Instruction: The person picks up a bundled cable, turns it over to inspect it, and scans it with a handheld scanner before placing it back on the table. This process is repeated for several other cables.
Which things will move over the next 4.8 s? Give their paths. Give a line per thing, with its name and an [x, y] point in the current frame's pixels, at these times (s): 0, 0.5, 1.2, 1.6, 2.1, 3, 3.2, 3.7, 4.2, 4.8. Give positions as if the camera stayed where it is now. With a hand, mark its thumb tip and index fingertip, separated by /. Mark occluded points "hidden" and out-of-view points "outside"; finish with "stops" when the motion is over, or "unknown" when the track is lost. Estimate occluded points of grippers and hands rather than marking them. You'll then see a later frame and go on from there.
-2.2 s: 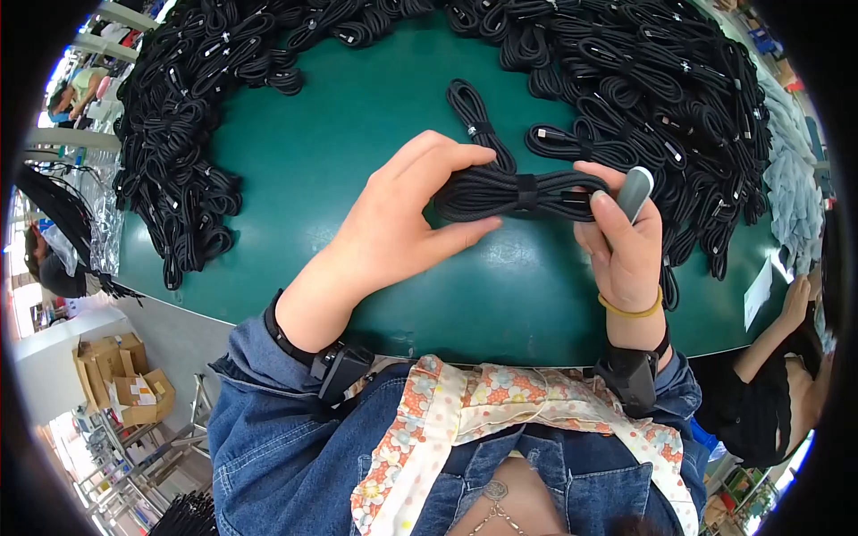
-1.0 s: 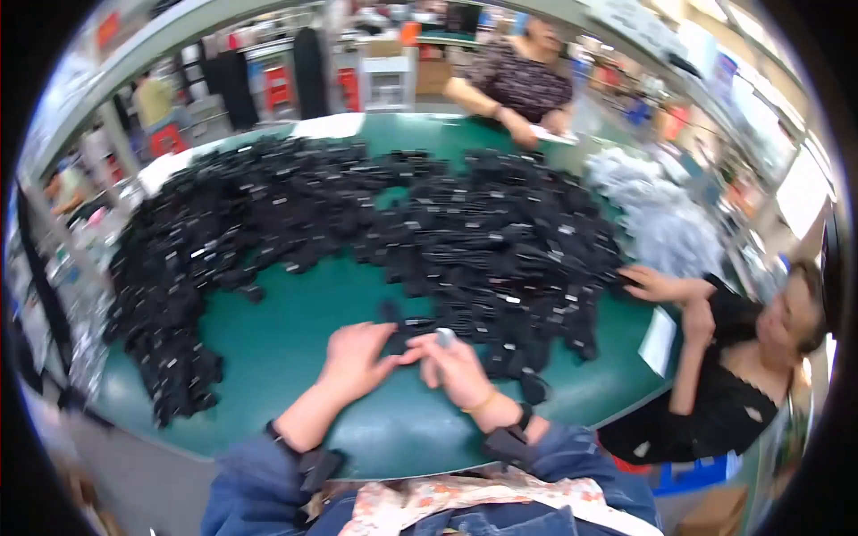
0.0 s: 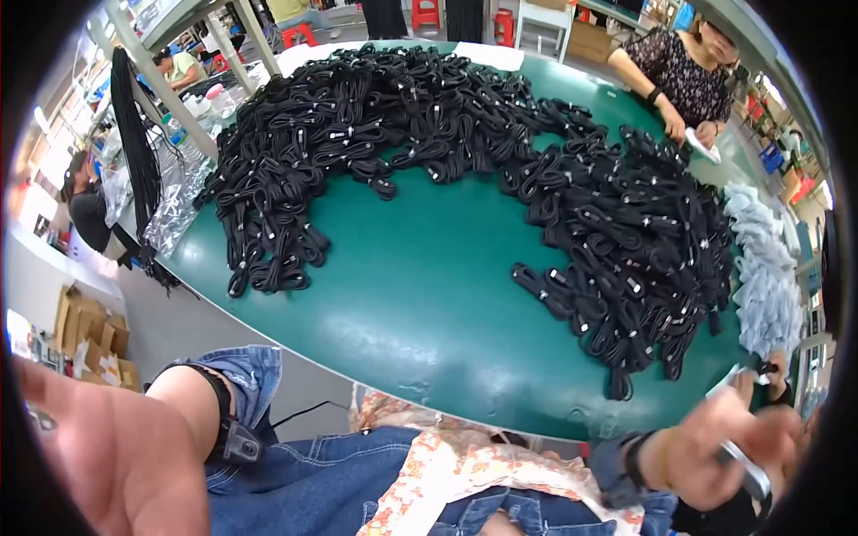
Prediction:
gray handheld scanner: [744, 469] [752, 467] [765, 462] [555, 306] [530, 314] [534, 301] [540, 299] [591, 303] [593, 324] [595, 309]
bundled black cable: hidden hidden hidden hidden hidden [414, 205] [417, 196] [528, 282] [518, 293] [516, 301]
left hand: [125, 419]/[84, 327] [74, 452]/[50, 404] unknown
right hand: [712, 441]/[744, 395] [741, 417]/[756, 386] [747, 383]/[765, 349] [539, 294]/[531, 286] [517, 310]/[513, 294] [521, 298]/[513, 289] [526, 294]/[517, 286] [563, 299]/[575, 260] [542, 331]/[566, 277] [578, 304]/[558, 309]

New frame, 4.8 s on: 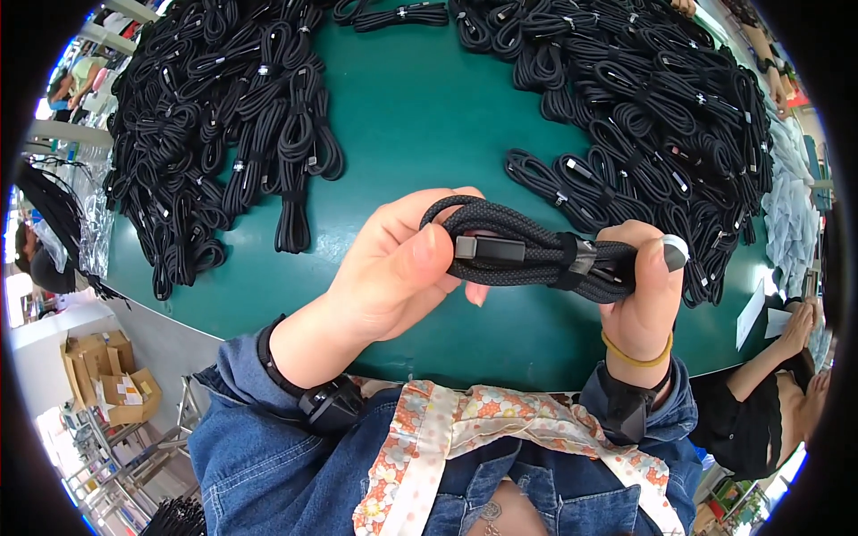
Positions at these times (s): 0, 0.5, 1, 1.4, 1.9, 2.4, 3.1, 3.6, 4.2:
gray handheld scanner: [669, 253] [668, 247] [646, 255] [686, 211] [643, 221] [678, 258] [654, 242] [650, 224] [705, 234]
bundled black cable: [536, 252] [534, 246] [535, 212] [589, 183] hidden hidden hidden hidden hidden
bundled black cable: [295, 134] [295, 134] [295, 134] [284, 124] [469, 150] [572, 261] [538, 235] [535, 218] [738, 129]
bundled black cable: [326, 145] [326, 145] [326, 145] [326, 145] [326, 145] [326, 145] [326, 145] [326, 145] [407, 129]
left hand: [420, 241]/[504, 242] [380, 219]/[481, 222] [412, 134]/[464, 158] [314, 131]/[277, 122] [415, 184]/[412, 130] [494, 283]/[501, 244] [405, 171]/[458, 237] [425, 159]/[462, 202] [395, 160]/[393, 129]
right hand: [643, 247]/[601, 242] [648, 244]/[597, 247] [598, 250]/[584, 249] [649, 208]/[624, 201] [623, 207]/[601, 159] [654, 259]/[615, 192] [633, 225]/[589, 207] [628, 210]/[591, 201] [706, 195]/[688, 156]

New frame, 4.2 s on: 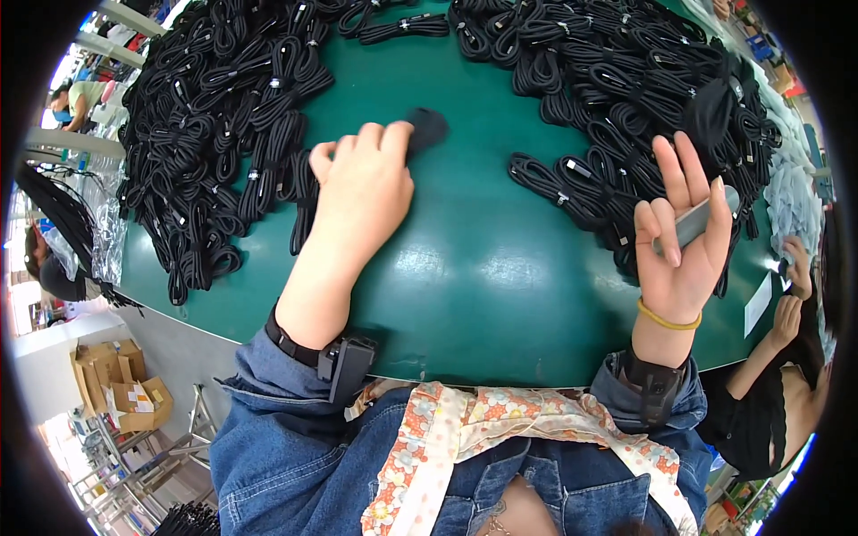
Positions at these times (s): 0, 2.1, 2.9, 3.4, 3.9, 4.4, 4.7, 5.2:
gray handheld scanner: [697, 221] [581, 268] [653, 224] [642, 240] [637, 248] [632, 256] [627, 262] [647, 229]
bundled black cable: [413, 137] [518, 291] hidden hidden hidden hidden hidden hidden
bundled black cable: [303, 201] hidden [423, 204] [508, 193] [508, 198] [502, 205] [498, 207] [528, 213]
left hand: [402, 166]/[400, 137] [395, 180]/[366, 191] [424, 211]/[414, 172] [453, 192]/[458, 172] [453, 198]/[463, 176] [455, 211]/[446, 191] [444, 196]/[444, 187] [444, 187]/[470, 189]
right hand: [696, 184]/[676, 148] [568, 262]/[560, 269] [646, 227]/[605, 188] [585, 248]/[600, 187] unknown

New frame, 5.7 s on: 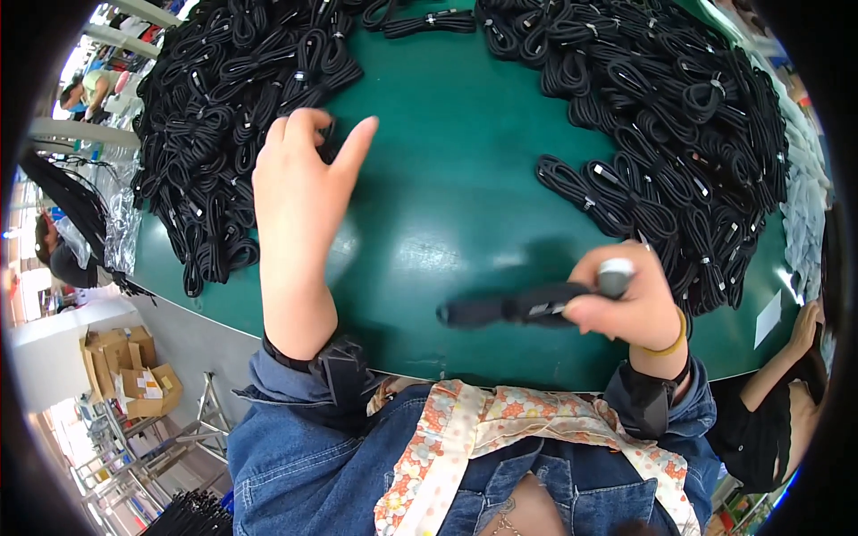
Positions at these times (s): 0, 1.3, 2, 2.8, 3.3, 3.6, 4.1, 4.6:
gray handheld scanner: [614, 279] [665, 280] [664, 289] [665, 268] [558, 297] [698, 229] [643, 229] [676, 231]
bundled black cable: [319, 141] [537, 245] [539, 230] [538, 254] [501, 321] [720, 121] hidden hidden
bundled black cable: [339, 169] [339, 169] [339, 169] [339, 169] [339, 169] [346, 134] [540, 234] [558, 232]
left hand: [372, 137]/[332, 115] [503, 304]/[504, 190] [497, 266]/[494, 159] [483, 220]/[500, 238] [399, 148]/[376, 118] [403, 181]/[381, 159] [506, 262]/[508, 228] [513, 257]/[498, 199]
right hand: [584, 294]/[574, 276] [593, 300]/[629, 210] [593, 307]/[630, 220] [632, 266]/[593, 266] [552, 306]/[550, 293] [689, 208]/[659, 188] [602, 230]/[601, 191] [641, 258]/[627, 191]

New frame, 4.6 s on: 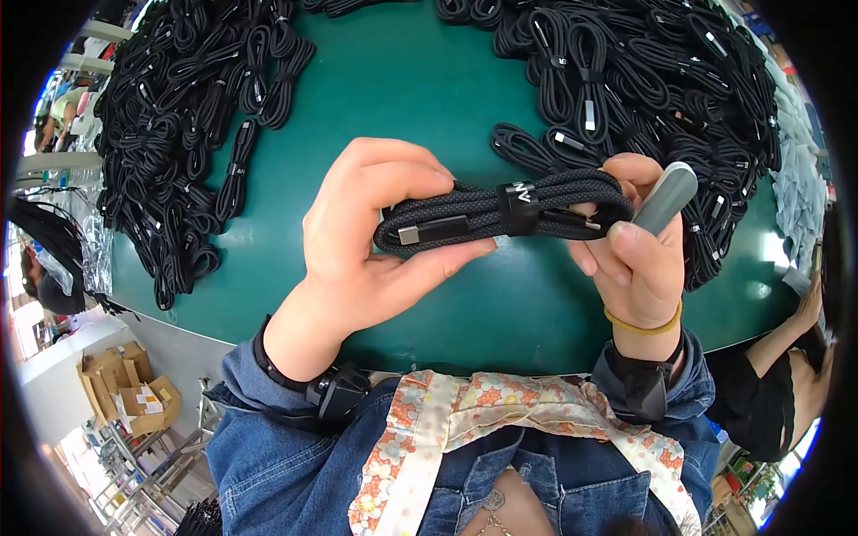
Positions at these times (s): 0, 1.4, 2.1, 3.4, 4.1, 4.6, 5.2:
gray handheld scanner: [662, 201] [699, 203] [631, 225] [602, 236] [651, 247] [636, 266] [666, 198]
bundled black cable: [509, 212] [713, 55] hidden hidden hidden hidden hidden
bundled black cable: [236, 169] [250, 140] [476, 192] [440, 193] [487, 212] [490, 264] outside
bundled black cable: hidden hidden [311, 69] [311, 69] [311, 69] [311, 69] [344, 88]
left hand: [470, 241]/[439, 177] [260, 142]/[233, 124] [422, 191]/[434, 133] [305, 164]/[395, 109] [432, 265]/[419, 194] [383, 173]/[378, 109] [362, 124]/[346, 107]
right hand: [620, 235]/[600, 155] [704, 170]/[673, 122] [574, 242]/[555, 170] [547, 263]/[545, 181] [571, 256]/[607, 152] [560, 295]/[573, 241] [674, 174]/[644, 127]

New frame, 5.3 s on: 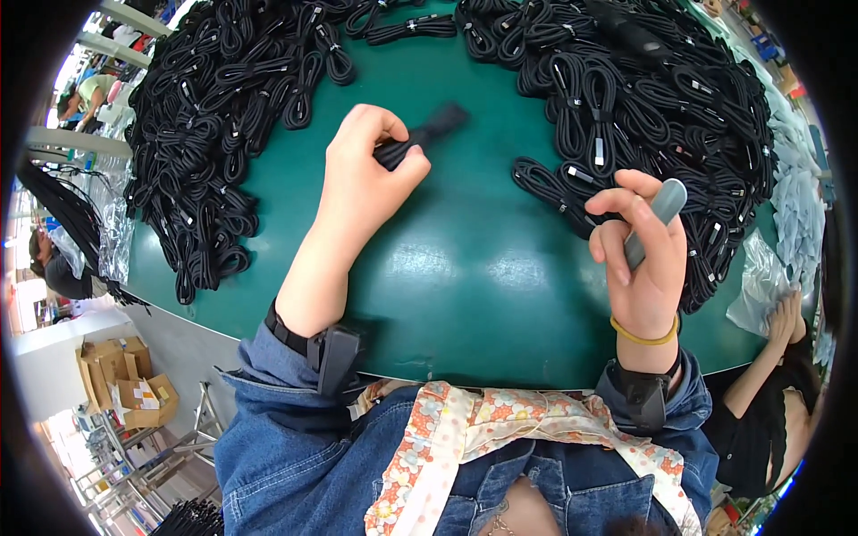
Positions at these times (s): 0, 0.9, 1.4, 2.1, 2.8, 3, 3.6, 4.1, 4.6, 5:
gray handheld scanner: [654, 221] [642, 241] [634, 253] [626, 271] [663, 223] [649, 225] [640, 238] [626, 239] [635, 267] [633, 270]
bundled black cable: [420, 135] [506, 233] [511, 213] [506, 220] hidden hidden hidden hidden hidden hidden
bundled black cable: [303, 90] [303, 90] [303, 90] [303, 90] [317, 105] [322, 115] [509, 228] [519, 213] [513, 219] [504, 226]
left hand: [418, 149]/[402, 140] [437, 202]/[453, 209] [477, 247]/[438, 147] [459, 233]/[437, 147] [349, 137]/[318, 117] [340, 133]/[313, 119] [419, 176]/[485, 206] [442, 213]/[488, 202] [478, 281]/[463, 164] [477, 307]/[463, 183]
right hand: [647, 207]/[625, 167] [614, 256]/[588, 212] [586, 271]/[600, 191] [571, 279]/[598, 212] [677, 195]/[641, 156] [653, 207]/[617, 170] [615, 239]/[583, 195] [615, 231]/[587, 181] [572, 277]/[621, 226] [570, 278]/[625, 231]

